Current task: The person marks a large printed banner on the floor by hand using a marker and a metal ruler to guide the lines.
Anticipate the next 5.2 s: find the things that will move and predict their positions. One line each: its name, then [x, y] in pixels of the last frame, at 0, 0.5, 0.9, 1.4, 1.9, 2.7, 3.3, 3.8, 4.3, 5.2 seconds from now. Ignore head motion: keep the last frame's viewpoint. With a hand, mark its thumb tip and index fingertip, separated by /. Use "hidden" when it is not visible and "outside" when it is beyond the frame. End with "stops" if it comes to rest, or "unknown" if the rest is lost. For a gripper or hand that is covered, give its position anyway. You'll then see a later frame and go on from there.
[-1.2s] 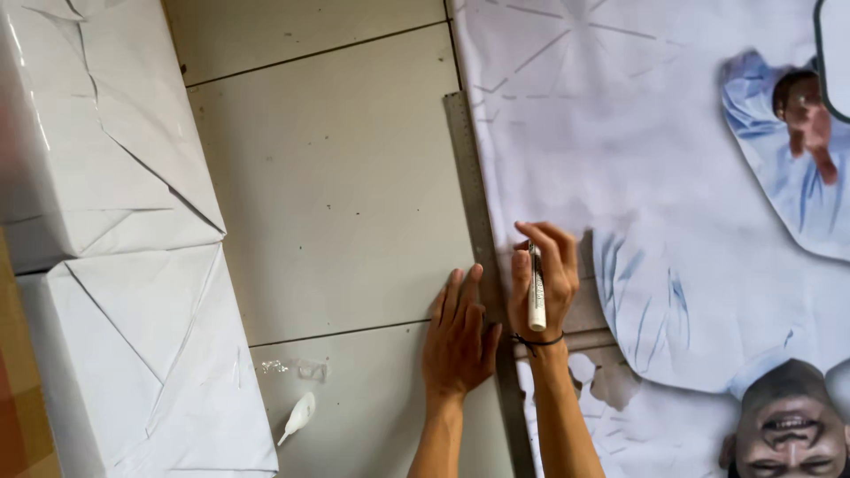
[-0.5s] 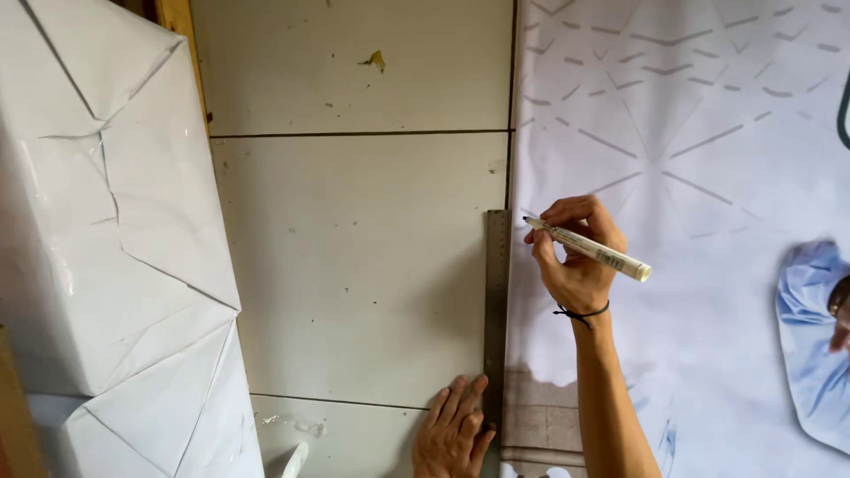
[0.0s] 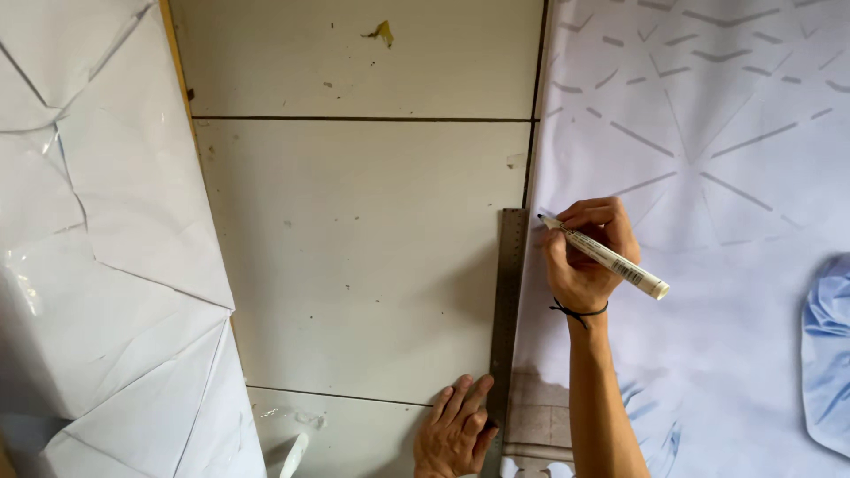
white marker pen: [604, 256] [604, 253] [600, 251] [598, 253] [605, 259] [583, 309] [573, 297] [556, 280] [546, 268] [578, 287]
long metal ruler: [503, 348] [505, 349] [505, 349] [506, 349] [504, 349] [502, 407] [520, 159] outside [535, 0] [530, 41]
blue marker cap: hidden hidden hidden hidden hidden hidden [510, 153] [505, 38] [511, 103] [505, 95]
left hand: [494, 429]/[483, 419] [493, 429]/[484, 418] [494, 429]/[483, 420] [492, 430]/[484, 419] [493, 431]/[482, 421] [498, 448]/[488, 427] [516, 162]/[510, 147] [533, 44]/[513, 44] [542, 109]/[515, 103] [538, 107]/[514, 100]
right hand: [560, 229]/[569, 228] [558, 223]/[566, 224] [556, 222]/[564, 223] [554, 224]/[561, 223] [564, 224]/[573, 228] [584, 277]/[593, 259] [576, 249]/[582, 242] [565, 239]/[563, 227] [552, 232]/[556, 225] [596, 243]/[586, 233]

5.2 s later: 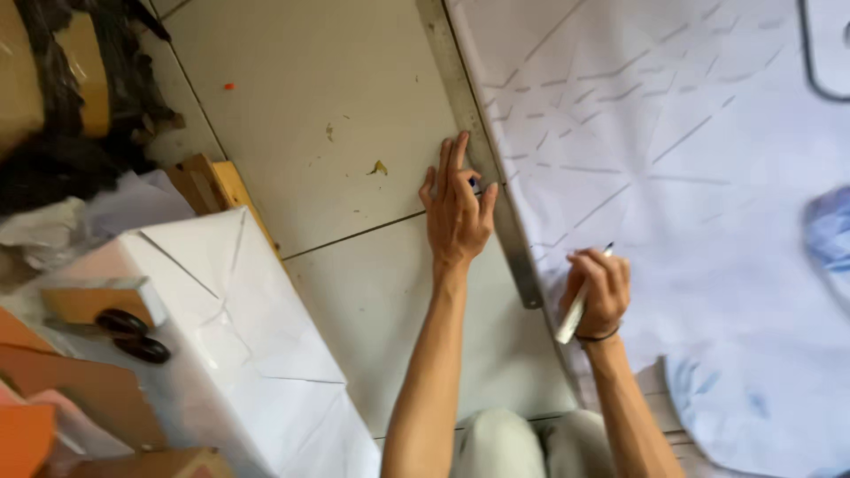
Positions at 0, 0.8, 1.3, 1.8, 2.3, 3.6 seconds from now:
white marker pen: [580, 300] [548, 305] [545, 306] [540, 307] [539, 306] [539, 299]
long metal ruler: [475, 143] [489, 142] [489, 138] [489, 156] [485, 156] [491, 152]
right hand: [581, 263]/[572, 257] [531, 276]/[546, 268] [531, 275]/[543, 269] [522, 272]/[542, 270] [519, 271]/[540, 272] [521, 262]/[537, 265]

